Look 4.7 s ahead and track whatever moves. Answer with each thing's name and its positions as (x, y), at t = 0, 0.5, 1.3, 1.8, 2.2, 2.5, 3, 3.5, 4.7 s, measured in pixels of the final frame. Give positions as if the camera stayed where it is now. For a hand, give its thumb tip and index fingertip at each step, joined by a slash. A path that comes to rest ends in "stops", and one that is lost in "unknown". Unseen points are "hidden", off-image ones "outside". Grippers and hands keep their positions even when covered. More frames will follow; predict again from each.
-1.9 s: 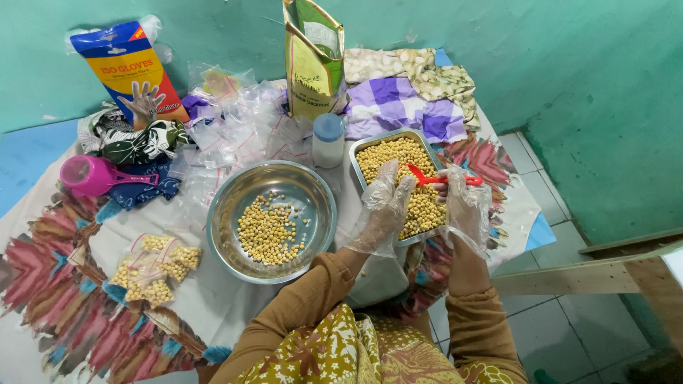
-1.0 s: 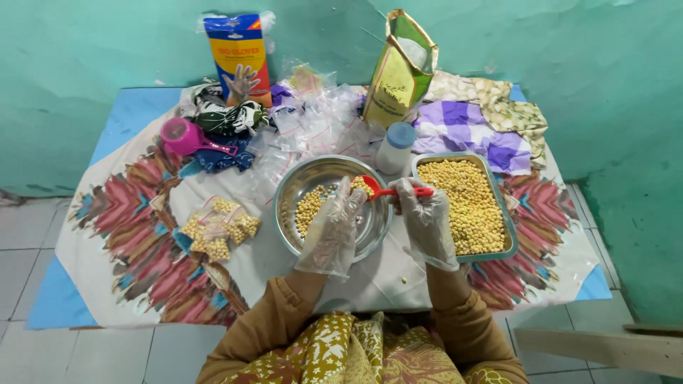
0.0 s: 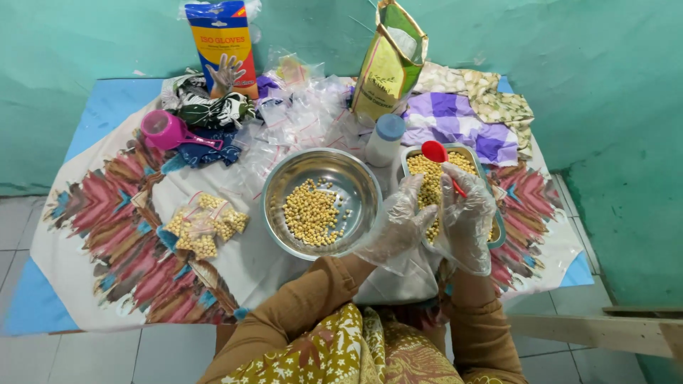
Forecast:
red plastic spoon: (445, 167) (478, 184) (497, 188) (382, 184) (316, 197) (386, 176) (466, 174) (453, 164) (463, 186)
white shaker bottle with blue cap: (384, 140) (384, 140) (384, 140) (384, 140) (384, 140) (384, 140) (384, 140) (384, 140) (385, 158)
left hand: (439, 207)/(423, 172) (447, 209)/(440, 171) (459, 184)/(444, 163) (365, 192)/(343, 169) (328, 201)/(302, 171) (385, 193)/(365, 158) (462, 197)/(468, 173) (446, 154)/(442, 123) (401, 193)/(385, 166)
right hand: (442, 175)/(444, 163) (470, 184)/(474, 180) (510, 178)/(504, 184) (393, 174)/(383, 179) (315, 219)/(310, 212) (389, 187)/(383, 174) (466, 195)/(464, 181) (457, 175)/(445, 150) (387, 143)/(399, 123)

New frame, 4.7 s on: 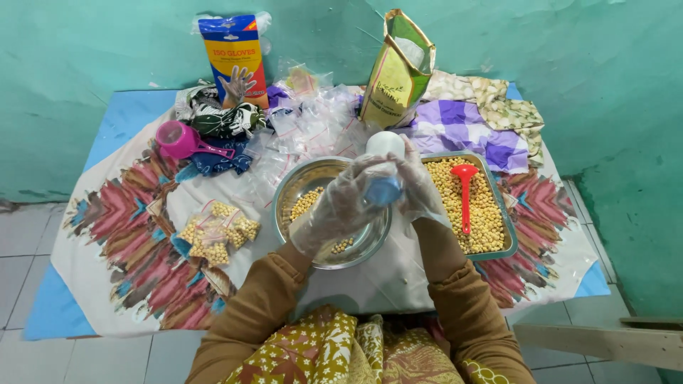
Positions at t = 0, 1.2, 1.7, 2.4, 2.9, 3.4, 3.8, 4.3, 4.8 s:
white shaker bottle with blue cap: (384, 169) (336, 176) (341, 173) (363, 179) (391, 149) (397, 156) stops
batch of yellow soybeans: (309, 209) (309, 209) (309, 209) (309, 209) (309, 209) (309, 209) (319, 227) (329, 228) (339, 218)
left hand: (399, 204)/(383, 177) (307, 182)/(313, 176) (303, 185)/(308, 177) (338, 195)/(345, 177) (413, 150)/(387, 126) (402, 153)/(387, 122) (313, 252)/(317, 207) (331, 226)/(336, 206) (350, 204)/(345, 176)
right hand: (386, 153)/(398, 133) (314, 194)/(358, 173) (318, 186)/(366, 166) (357, 161)/(393, 153) (413, 143)/(402, 133) (406, 157)/(444, 146) (333, 252)/(317, 190) (324, 232)/(330, 209) (338, 177)/(346, 165)

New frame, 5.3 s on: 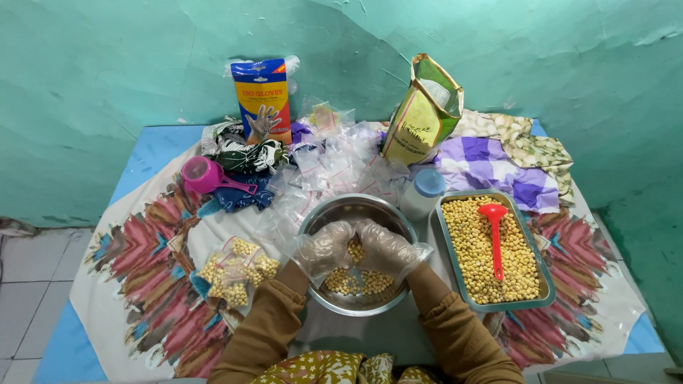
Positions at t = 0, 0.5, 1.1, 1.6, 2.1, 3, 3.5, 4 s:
batch of yellow soybeans: (356, 267) (356, 261) (356, 246) (353, 258) (354, 252) (356, 257) (356, 249) (360, 259)
left hand: (379, 282)/(377, 246) (356, 241)/(349, 229) (357, 229)/(351, 210) (344, 204)/(326, 181) (353, 220)/(367, 207) (347, 230)/(346, 227) (353, 268)/(344, 226) (340, 235)/(341, 240)
right hand: (356, 268)/(357, 231) (354, 227)/(363, 204) (344, 229)/(343, 209) (338, 262)/(330, 231) (352, 224)/(347, 216) (349, 226)/(343, 214) (360, 264)/(363, 215) (422, 272)/(341, 270)

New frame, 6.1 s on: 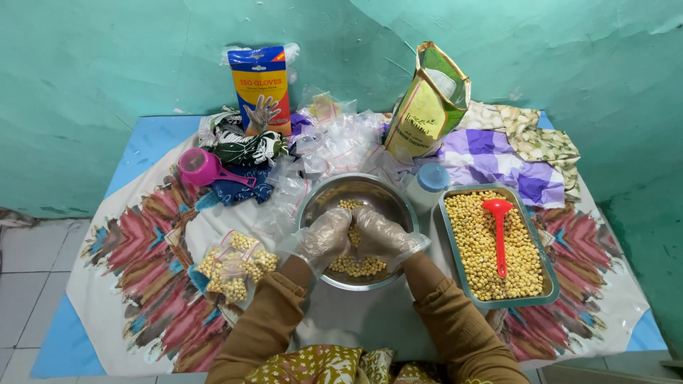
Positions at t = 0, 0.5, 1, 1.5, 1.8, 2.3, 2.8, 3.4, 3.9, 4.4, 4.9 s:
left hand: (338, 210)/(351, 207) (358, 214)/(357, 192) (347, 262)/(351, 204) (351, 228)/(359, 212) (352, 217)/(358, 194) (349, 268)/(352, 197) (353, 232)/(353, 220) (353, 260)/(357, 218) (350, 219)/(356, 212) (350, 226)/(350, 222) (355, 214)/(354, 215)
right hand: (353, 262)/(357, 220) (370, 211)/(355, 193) (358, 252)/(351, 204) (355, 240)/(353, 213) (370, 216)/(357, 200) (357, 259)/(354, 197) (363, 238)/(360, 216) (364, 253)/(356, 217) (365, 224)/(360, 220) (360, 222)/(353, 207) (385, 219)/(382, 208)

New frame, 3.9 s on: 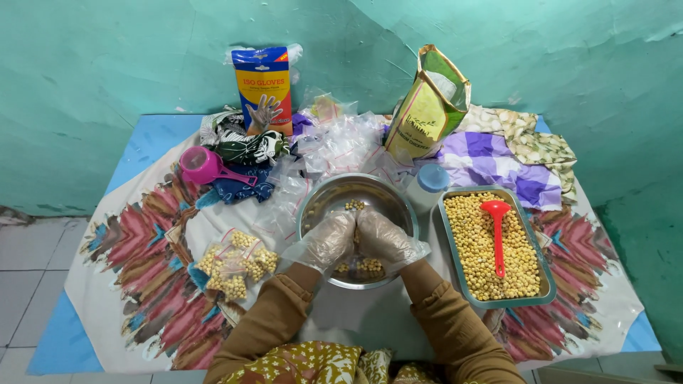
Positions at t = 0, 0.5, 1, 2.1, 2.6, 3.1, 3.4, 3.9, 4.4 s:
small clear zip bag: hidden hidden hidden hidden (340, 131) (340, 138) (344, 145) (349, 193) (351, 209)
batch of yellow soybeans: (357, 254) (364, 242) (360, 244) (340, 228) stops
left hand: (350, 221)/(356, 214) (349, 228)/(349, 224) (354, 216)/(354, 217) (331, 136)/(329, 127) (328, 134)/(323, 121) (338, 144)/(329, 112) (338, 132)/(323, 132) (355, 210)/(338, 178) (361, 229)/(350, 204)
right hand: (364, 226)/(359, 222) (360, 224)/(353, 209) (384, 221)/(382, 210) (335, 141)/(342, 122) (342, 134)/(339, 121) (341, 125)/(344, 121) (348, 121)/(347, 116) (355, 188)/(354, 169) (353, 206)/(348, 186)

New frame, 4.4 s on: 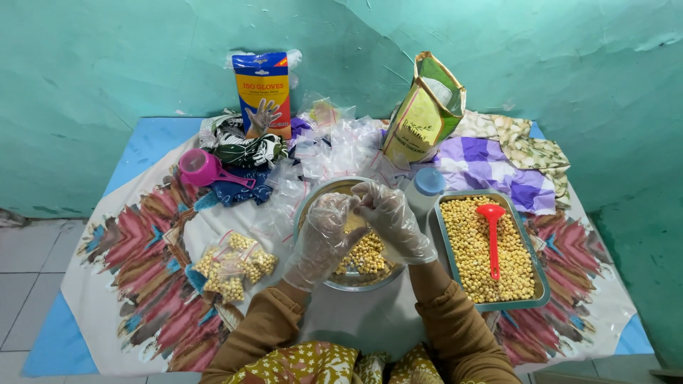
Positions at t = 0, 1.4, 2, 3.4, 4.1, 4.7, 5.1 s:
left hand: (363, 235)/(352, 210) (337, 210)/(339, 207) (359, 210)/(353, 210) (351, 222)/(347, 211) (359, 214)/(343, 198) (355, 210)/(340, 185) (361, 216)/(346, 190)
right hand: (356, 212)/(351, 192) (355, 215)/(346, 192) (354, 215)/(348, 190) (348, 227)/(341, 223) (360, 204)/(355, 196) (360, 254)/(355, 241) (359, 217)/(356, 211)

